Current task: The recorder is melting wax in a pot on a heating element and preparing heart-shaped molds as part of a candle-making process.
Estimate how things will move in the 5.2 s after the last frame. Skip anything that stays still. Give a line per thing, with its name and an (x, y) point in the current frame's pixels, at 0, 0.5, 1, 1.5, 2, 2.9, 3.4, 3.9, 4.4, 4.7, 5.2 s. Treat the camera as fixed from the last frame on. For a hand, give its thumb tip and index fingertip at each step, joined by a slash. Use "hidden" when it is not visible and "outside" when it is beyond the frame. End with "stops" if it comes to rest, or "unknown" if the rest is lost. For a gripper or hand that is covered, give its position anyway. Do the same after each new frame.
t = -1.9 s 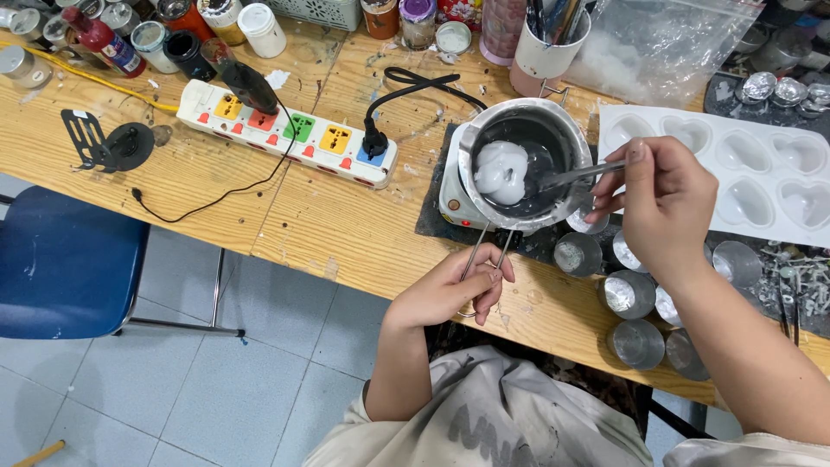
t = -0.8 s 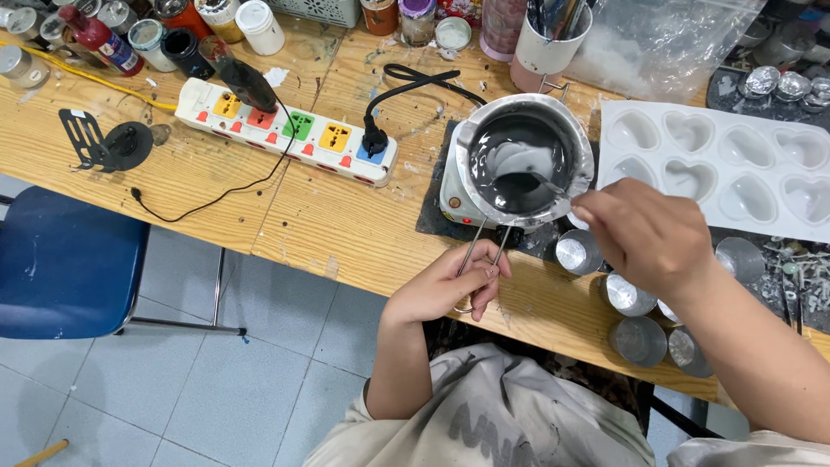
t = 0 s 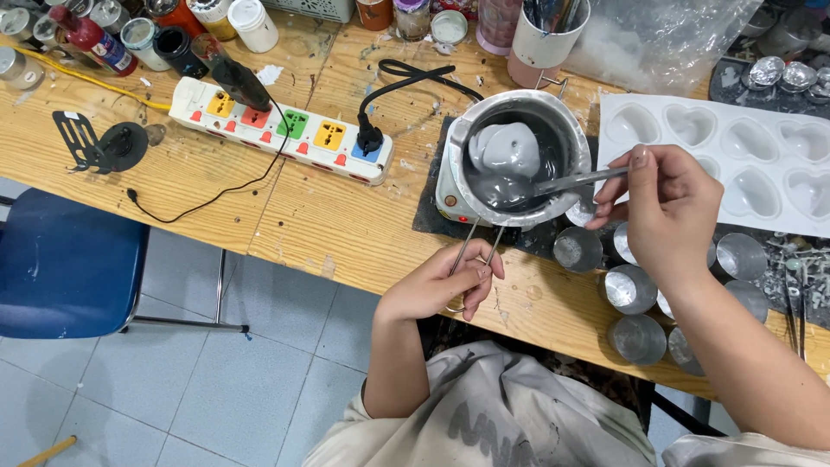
metal spoon: (568, 183) (585, 142) (571, 151) (558, 162) (554, 204) (574, 165) (575, 176) (580, 169) (583, 143) (551, 176) (582, 186)
right hand: (636, 152)/(615, 165) (694, 123)/(668, 143) (603, 160)/(605, 165) (596, 182)/(596, 180) (610, 253)/(615, 239) (621, 178)/(619, 184) (631, 146)/(613, 164) (671, 127)/(644, 156) (666, 134)/(653, 144) (601, 189)/(605, 197) (619, 190)/(617, 189)

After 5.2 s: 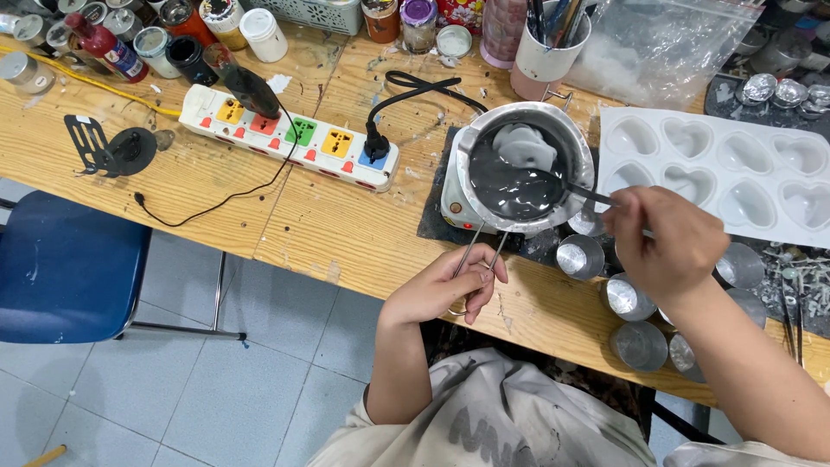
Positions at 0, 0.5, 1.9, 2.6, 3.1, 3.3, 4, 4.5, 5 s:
metal spoon: (584, 193) (570, 179) (573, 171) (592, 161) stops
long metal tweezers: (791, 322) (791, 322) (791, 322) (791, 322) (807, 324) (825, 335) (798, 342) outside (813, 255)
left hand: (487, 276)/(500, 279) (491, 277)/(505, 280) (491, 267)/(507, 275) (481, 257)/(501, 263) (482, 256)/(500, 262) (483, 260)/(503, 264) (446, 247)/(512, 251) (534, 329)/(553, 292) (480, 282)/(521, 269)
right hand: (620, 197)/(619, 196) (644, 152)/(625, 169) (594, 188)/(597, 173) outside (791, 325)/(813, 338) (805, 330)/(829, 330) (776, 330)/(801, 321) (827, 317)/outside (797, 249)/(796, 243)

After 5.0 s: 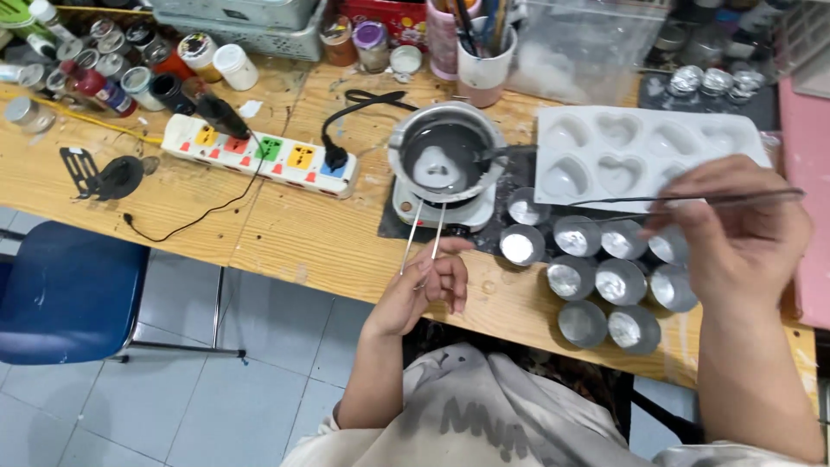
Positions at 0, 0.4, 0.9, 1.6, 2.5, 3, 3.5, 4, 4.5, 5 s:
metal melting pot with wire handle: (446, 152) (445, 151) (446, 148) (454, 141) (463, 139) (463, 140) (459, 140) (457, 150) stops
metal spoon: (502, 152) (502, 152) (502, 152) (502, 152) (502, 152) (502, 152) (502, 152) (502, 152) (491, 135) (475, 138)
long metal tweezers: (687, 200) (452, 157) (451, 137) outside (825, 287) (798, 299) (731, 271) hidden hidden hidden
small wick piece with metal tab: (437, 170) (437, 170) (432, 163) (754, 178) hidden hidden hidden hidden hidden hidden
left hand: (426, 256)/(470, 246) (436, 264)/(471, 261) (436, 262)/(468, 260) (372, 236)/(456, 239) (421, 232)/(457, 234) (424, 234)/(460, 237) (427, 235)/(462, 240) (449, 257)/(472, 253) (457, 267)/(474, 256) (434, 257)/(455, 237)
right hand: (686, 200)/(685, 195) (455, 169)/(467, 152) (454, 144)/(477, 138) outside (797, 278)/(811, 291) (773, 287)/(784, 303) (721, 294)/(734, 276) (621, 211)/(626, 169) (514, 158)/(507, 142) (489, 146)/(489, 132)

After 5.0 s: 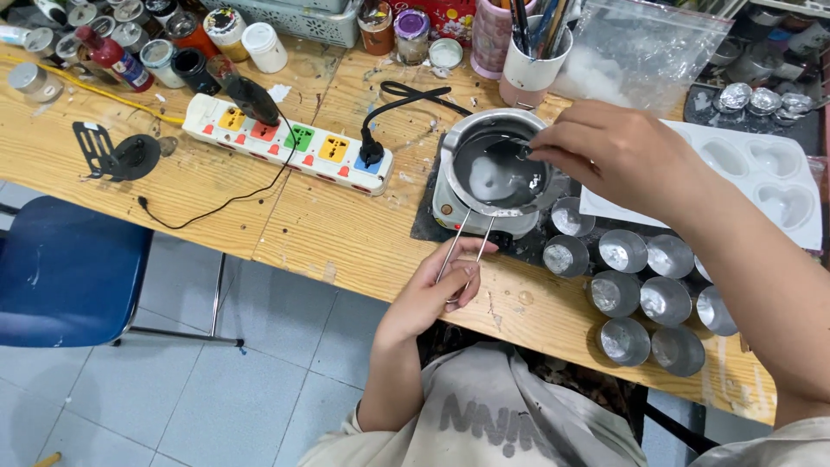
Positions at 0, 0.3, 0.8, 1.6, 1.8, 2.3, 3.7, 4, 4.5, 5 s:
metal spoon: (527, 152) (519, 148) (530, 130) (528, 165) (538, 140) (528, 123) (479, 159) (513, 138) (533, 167) (520, 114)
left hand: (472, 268)/(492, 249) (450, 260)/(448, 226) (451, 235)/(439, 201) (474, 240)/(450, 209) (480, 240)/(454, 209) (480, 239)/(453, 206) (438, 223)/(433, 185) (438, 224)/(433, 186) (457, 234)/(442, 202) (493, 254)/(504, 249)
right hand: (542, 161)/(543, 146) (544, 144)/(525, 133) (569, 137)/(555, 128) (559, 149)/(550, 146) (560, 105)/(565, 113) (534, 86)/(559, 103) (510, 151)/(499, 147) (553, 127)/(532, 126) (553, 170)/(568, 166) (557, 115)/(557, 107)

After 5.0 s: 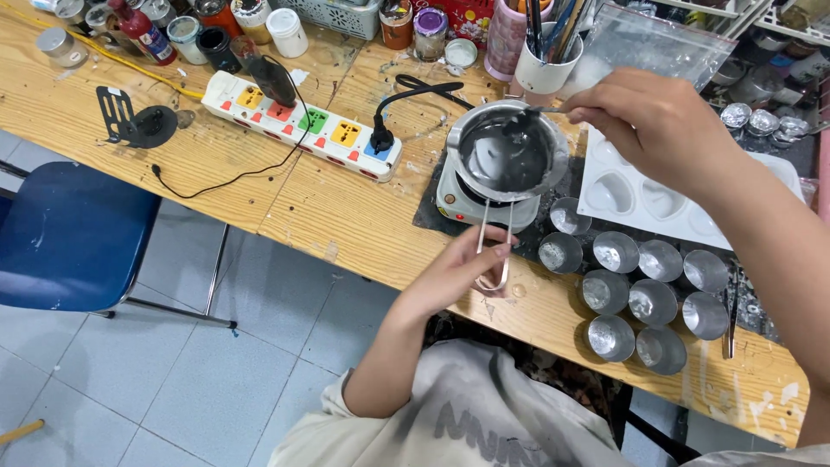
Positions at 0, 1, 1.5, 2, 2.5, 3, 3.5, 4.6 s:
metal spoon: (542, 112) (554, 155) (551, 122) (551, 127) (544, 112) (556, 134) (552, 145) (555, 139)
left hand: (503, 247)/(513, 244) (557, 221)/(565, 249) (564, 211)/(573, 244) (565, 213)/(573, 243) (561, 211)/(573, 241) (551, 217)/(563, 244) (522, 234)/(536, 244) (496, 243)/(518, 245)
right hand: (580, 114)/(580, 106) (586, 148)/(585, 145) (576, 134)/(591, 127) (578, 127)/(589, 129) (573, 99)/(577, 105) (591, 99)/(586, 115) (579, 120)/(577, 129) (599, 115)/(596, 127)

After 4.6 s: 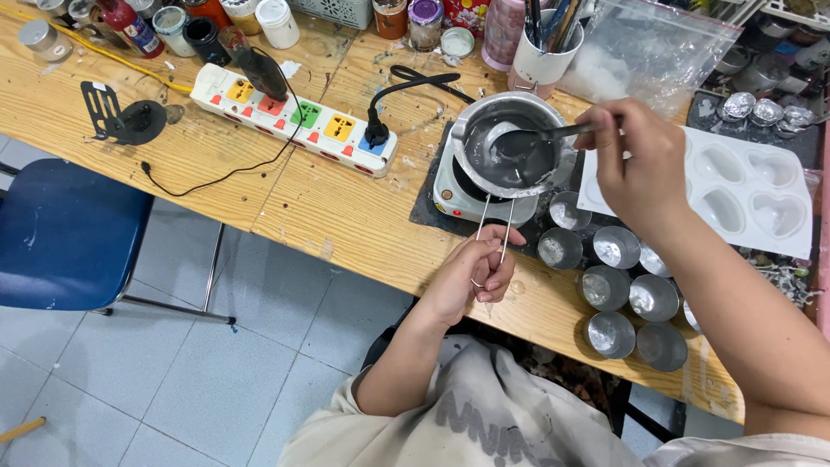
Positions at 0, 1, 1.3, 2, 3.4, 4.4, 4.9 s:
metal spoon: (555, 134) (559, 148) (556, 149) (572, 144) (545, 157) (535, 156) (556, 159)
left hand: (494, 242)/(518, 244) (499, 250)/(520, 247) (501, 251)/(522, 248) (501, 258)/(521, 249) (499, 260)/(519, 248) (497, 261)/(518, 250) (500, 268)/(515, 255)
right hand: (601, 108)/(598, 121) (602, 126)/(596, 140) (613, 117)/(597, 132) (615, 117)/(600, 133) (560, 168)/(565, 166) (565, 164)/(567, 162) (610, 158)/(600, 169)

